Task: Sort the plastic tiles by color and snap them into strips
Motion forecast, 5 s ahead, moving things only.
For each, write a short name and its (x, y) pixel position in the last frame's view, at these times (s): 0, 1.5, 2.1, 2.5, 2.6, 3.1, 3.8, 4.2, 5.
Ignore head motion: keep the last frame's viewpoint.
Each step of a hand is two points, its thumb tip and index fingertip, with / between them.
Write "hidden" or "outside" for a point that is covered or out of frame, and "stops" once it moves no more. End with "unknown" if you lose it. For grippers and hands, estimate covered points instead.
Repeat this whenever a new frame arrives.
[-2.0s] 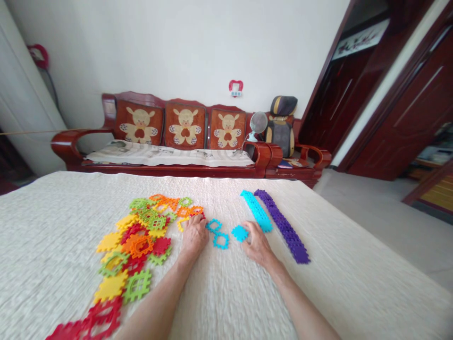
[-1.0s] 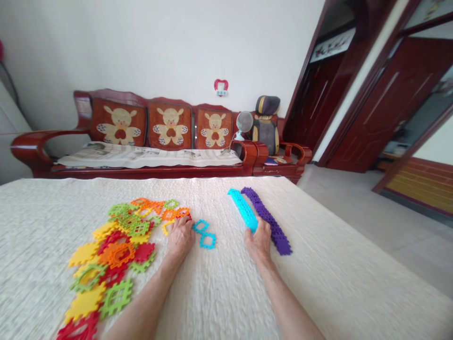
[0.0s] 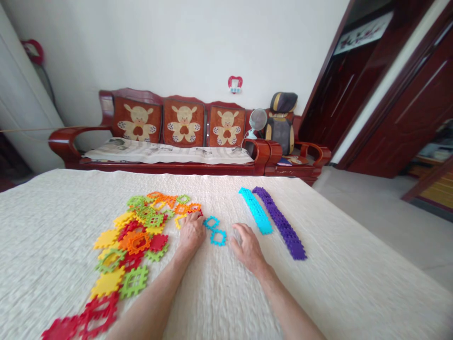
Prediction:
light blue frame tile: (219, 238) (265, 231) stops
light blue frame tile: (212, 224) (212, 224) (212, 224) (212, 224) (212, 224) (223, 226) (245, 233) (270, 239) (264, 237)
right hand: (234, 236)/(233, 224) (259, 232)/(265, 220) (263, 233)/(268, 221) (251, 234)/(251, 221) (235, 235)/(233, 223) (223, 233)/(224, 220) (247, 240)/(248, 226) (265, 238)/(271, 227) (260, 239)/(261, 227)

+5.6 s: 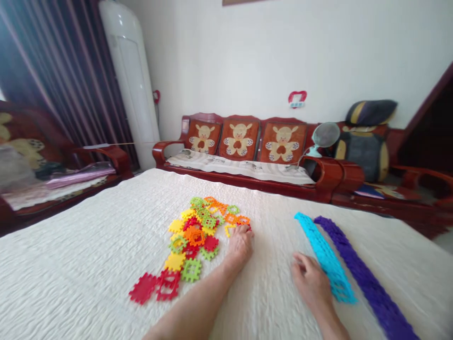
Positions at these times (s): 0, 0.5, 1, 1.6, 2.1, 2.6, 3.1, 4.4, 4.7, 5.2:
green lattice tile: (209, 222) (209, 222) (209, 222) (209, 222) (209, 222) (218, 218) (212, 220) hidden hidden hidden
left hand: (248, 237)/(254, 238) (248, 237)/(252, 237) (247, 237)/(252, 234) (246, 239)/(253, 235) (245, 234)/(252, 231) (211, 219)/(216, 212) (195, 217)/(196, 213) (237, 225)/(242, 225) (202, 222)/(204, 216) (226, 217)/(224, 212)

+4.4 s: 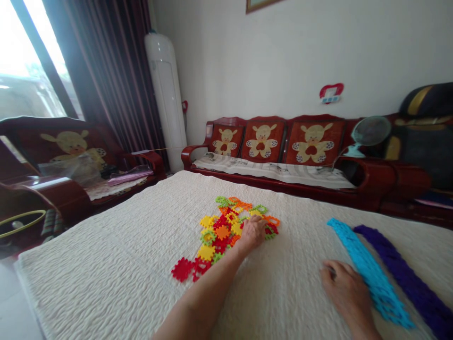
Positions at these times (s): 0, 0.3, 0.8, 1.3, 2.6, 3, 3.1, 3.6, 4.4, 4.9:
red triangular tile: hidden hidden hidden hidden (266, 209) (284, 222) stops
left hand: (263, 226)/(268, 226) (229, 220)/(230, 215) (252, 217)/(250, 212) (236, 216)/(233, 213) (255, 204)/(256, 206) (244, 223)/(248, 216) (244, 225)/(249, 217) (246, 210)/(248, 206) (250, 212)/(250, 211) (274, 232)/(270, 228)

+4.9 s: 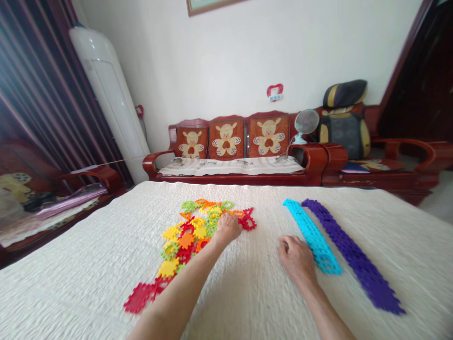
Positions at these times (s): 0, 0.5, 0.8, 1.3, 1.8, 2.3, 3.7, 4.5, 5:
left hand: (239, 224)/(235, 222) (238, 224)/(238, 217) (241, 219)/(243, 214) unknown
right hand: (285, 243)/(280, 240) (285, 243)/(280, 240) (285, 243)/(280, 240) (285, 243)/(281, 239) (283, 253)/(277, 244) (284, 266)/(282, 258) stops

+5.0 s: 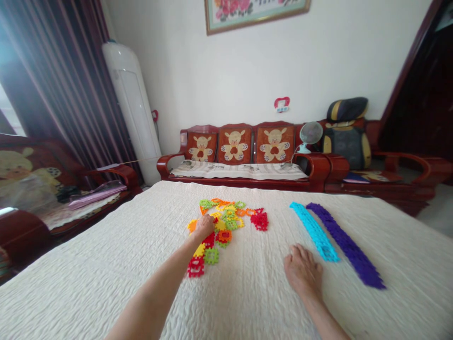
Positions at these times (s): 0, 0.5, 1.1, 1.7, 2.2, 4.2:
red square tile: (209, 240) (209, 240) (210, 237) (209, 236) (216, 224) (256, 226)
right hand: (293, 254)/(292, 248) (293, 254)/(292, 248) (294, 255)/(292, 249) (294, 255)/(292, 248) (293, 254)/(292, 248) (267, 230)/(267, 223)

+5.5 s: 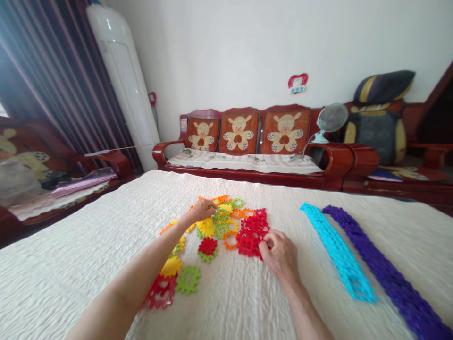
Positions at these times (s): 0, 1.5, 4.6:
left hand: (212, 209)/(217, 210) (199, 197)/(205, 192) unknown

